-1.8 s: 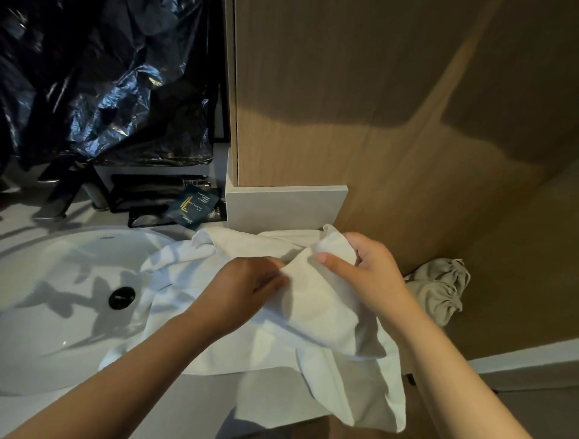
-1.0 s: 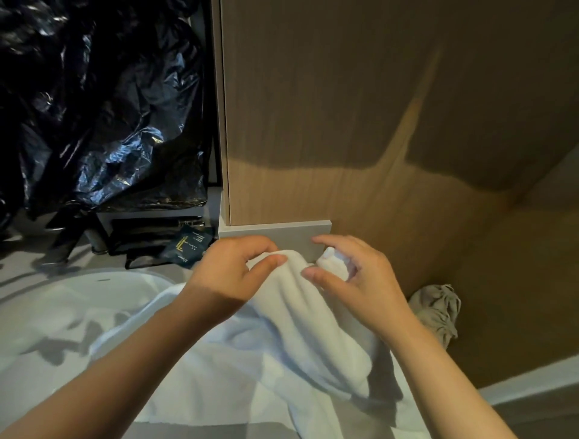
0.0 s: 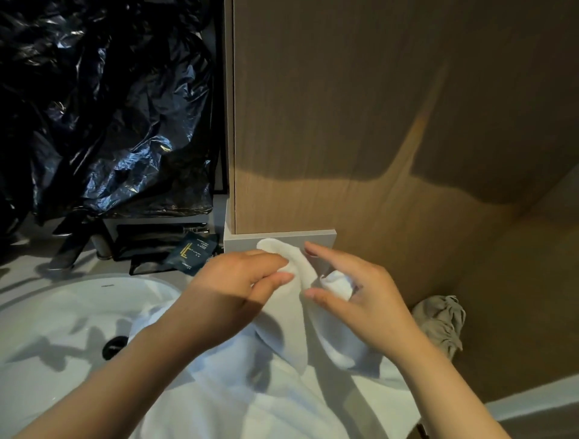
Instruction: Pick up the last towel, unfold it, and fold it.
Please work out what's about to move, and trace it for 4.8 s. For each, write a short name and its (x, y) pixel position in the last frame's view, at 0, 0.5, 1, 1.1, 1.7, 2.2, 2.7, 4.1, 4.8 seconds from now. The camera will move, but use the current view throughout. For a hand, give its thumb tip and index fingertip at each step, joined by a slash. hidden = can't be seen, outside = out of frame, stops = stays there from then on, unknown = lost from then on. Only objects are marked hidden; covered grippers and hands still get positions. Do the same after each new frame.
large white towel: (280, 362) (279, 356) (278, 354) (277, 355) (291, 378) (274, 410) (268, 327) stops
white terry towel: (373, 354) (373, 354) (373, 354) (373, 354) (373, 354) (373, 354) (373, 354) (365, 368) (456, 312)
left hand: (288, 272)/(265, 286) (290, 264)/(283, 278) (263, 243)/(258, 266) (282, 242)/(273, 263) (277, 293)/(265, 309) (283, 325)/(289, 299) (359, 310)/(361, 304) (370, 341)/(363, 324) (450, 320)/(443, 312)
right hand: (304, 292)/(301, 247) (329, 263)/(327, 265) (331, 268)/(341, 226) (314, 277)/(320, 235) (341, 293)/(353, 274) (295, 334)/(298, 319) (402, 354)/(396, 350) (390, 347)/(391, 349) (486, 293)/(484, 294)

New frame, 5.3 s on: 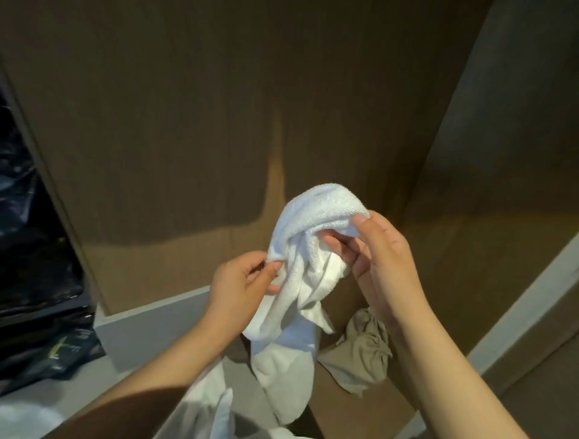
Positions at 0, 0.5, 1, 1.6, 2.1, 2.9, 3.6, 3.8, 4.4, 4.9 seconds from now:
large white towel: (204, 412) (204, 412) (204, 412) (204, 412) outside outside outside outside outside outside
white terry towel: (300, 272) (70, 256) (142, 364) (133, 369) stops
left hand: (277, 264)/(277, 278) (46, 224)/(56, 239) (131, 348)/(133, 340) (153, 416)/(145, 405) (102, 422)/(117, 430) (111, 364)/(122, 375) (102, 430)/(112, 436) outside outside outside
right hand: (351, 213)/(334, 212) (148, 173)/(138, 171) (212, 325)/(219, 339) (206, 412)/(228, 382) (311, 355)/(316, 371) (200, 365)/(197, 354) (131, 432)/(136, 433) (169, 391)/(172, 404) (192, 357)/(195, 371) (143, 420)/(136, 365)

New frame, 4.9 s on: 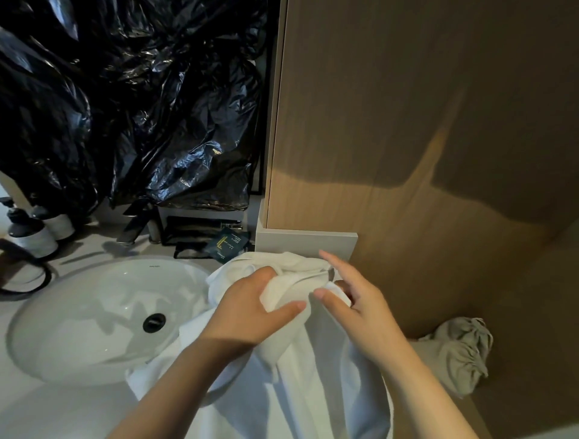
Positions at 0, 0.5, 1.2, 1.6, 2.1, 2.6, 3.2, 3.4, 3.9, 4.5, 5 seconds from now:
large white towel: (289, 376) (280, 364) (278, 368) (274, 369) (266, 383) (264, 382) (249, 380) (247, 381) (250, 381) (234, 349) (225, 297)
left hand: (301, 299)/(281, 293) (242, 304)/(257, 297) (254, 285)/(257, 277) (276, 258)/(279, 247) (262, 278)/(259, 278) (266, 269)/(261, 266) (263, 272)/(272, 267) (266, 276)/(272, 269) (257, 281)/(268, 276) (247, 238)/(247, 230) (248, 123)/(255, 117)
right hand: (315, 289)/(317, 252) (344, 266)/(342, 280) (363, 276)/(354, 266) (321, 283)/(317, 266) (307, 293)/(317, 308) (294, 275)/(305, 281) (276, 273)/(282, 272) (277, 272)/(277, 272) (278, 279)/(281, 270) (267, 252)/(270, 260) (308, 216)/(311, 240)

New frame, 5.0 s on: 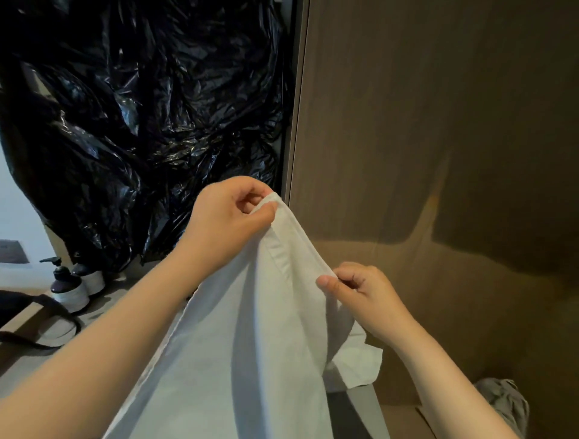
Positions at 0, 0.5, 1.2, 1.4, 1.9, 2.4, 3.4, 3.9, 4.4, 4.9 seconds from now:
large white towel: (253, 348) (284, 327) (293, 326) (280, 338) (275, 330) (261, 242) (265, 252) (292, 278) (306, 289) (318, 274)
left hand: (271, 205)/(277, 202) (243, 178)/(250, 172) (213, 188)/(227, 185) (227, 201)/(240, 201) (202, 205)/(215, 199) (130, 126)/(134, 113) (223, 108)/(222, 94) (300, 165)/(296, 149) (296, 195)/(286, 187) (281, 216)/(280, 201)
right hand: (320, 276)/(323, 297) (356, 264)/(358, 284) (351, 252)/(359, 268) (350, 293)/(365, 310) (379, 281)/(387, 298) (388, 122)/(382, 122) (377, 162)/(381, 153) (323, 177)/(322, 192) (317, 169)/(318, 184) (351, 117)/(345, 134)

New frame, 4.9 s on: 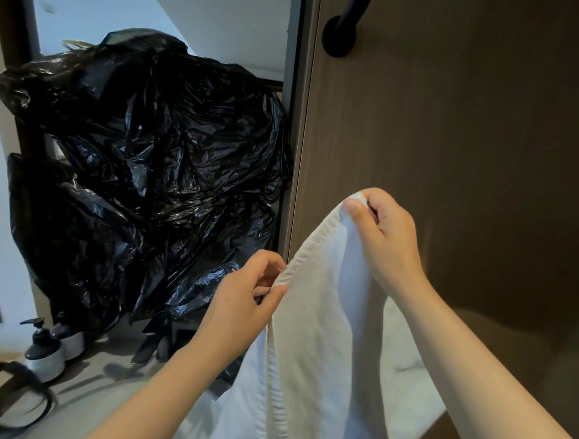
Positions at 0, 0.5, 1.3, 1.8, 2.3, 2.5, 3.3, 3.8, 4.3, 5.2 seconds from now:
large white towel: (326, 344) (315, 339) (323, 357) (327, 373) (321, 371) (321, 371) (320, 364) (320, 393) outside outside
left hand: (287, 284)/(288, 271) (279, 291)/(284, 288) (234, 281)/(219, 301) (218, 292)/(221, 294) (217, 283)/(213, 280) (222, 280)/(216, 290) (227, 285)/(213, 301) (252, 288)/(253, 303) (290, 376)/(307, 388) (280, 425)/(285, 411)
right hand: (349, 198)/(344, 212) (358, 179)/(352, 194) (429, 194)/(419, 207) (462, 219)/(449, 228) (448, 227)/(437, 234) (454, 231)/(446, 238) (446, 249)/(440, 256) (466, 266)/(455, 279) (488, 346)/(485, 381) outside

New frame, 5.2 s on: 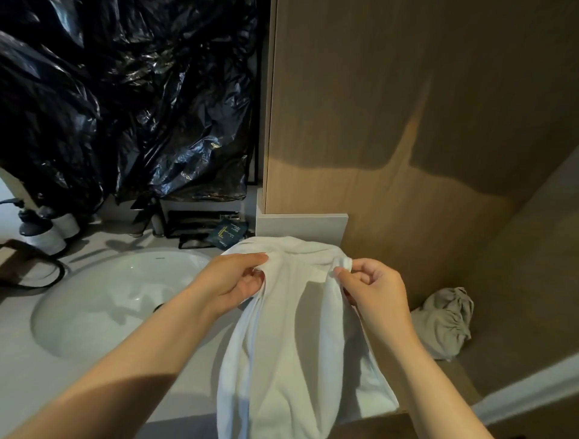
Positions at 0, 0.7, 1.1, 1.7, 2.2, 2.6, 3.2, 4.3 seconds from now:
large white towel: (294, 348) (271, 345) (272, 344) (277, 347) (282, 311) (303, 274) (267, 301) (267, 315)
left hand: (268, 261)/(272, 253) (276, 263)/(278, 262) (278, 259)/(280, 258) (271, 262)/(272, 255) (264, 186)/(257, 183) (269, 182)/(267, 179) (214, 231)/(214, 228) (286, 276)/(293, 258)
right hand: (335, 266)/(337, 275) (291, 266)/(289, 267) (295, 278)/(283, 262) (295, 284)/(284, 275) (336, 259)/(338, 267) (347, 265)/(342, 261) (325, 315)/(318, 306) (355, 316)/(352, 331)

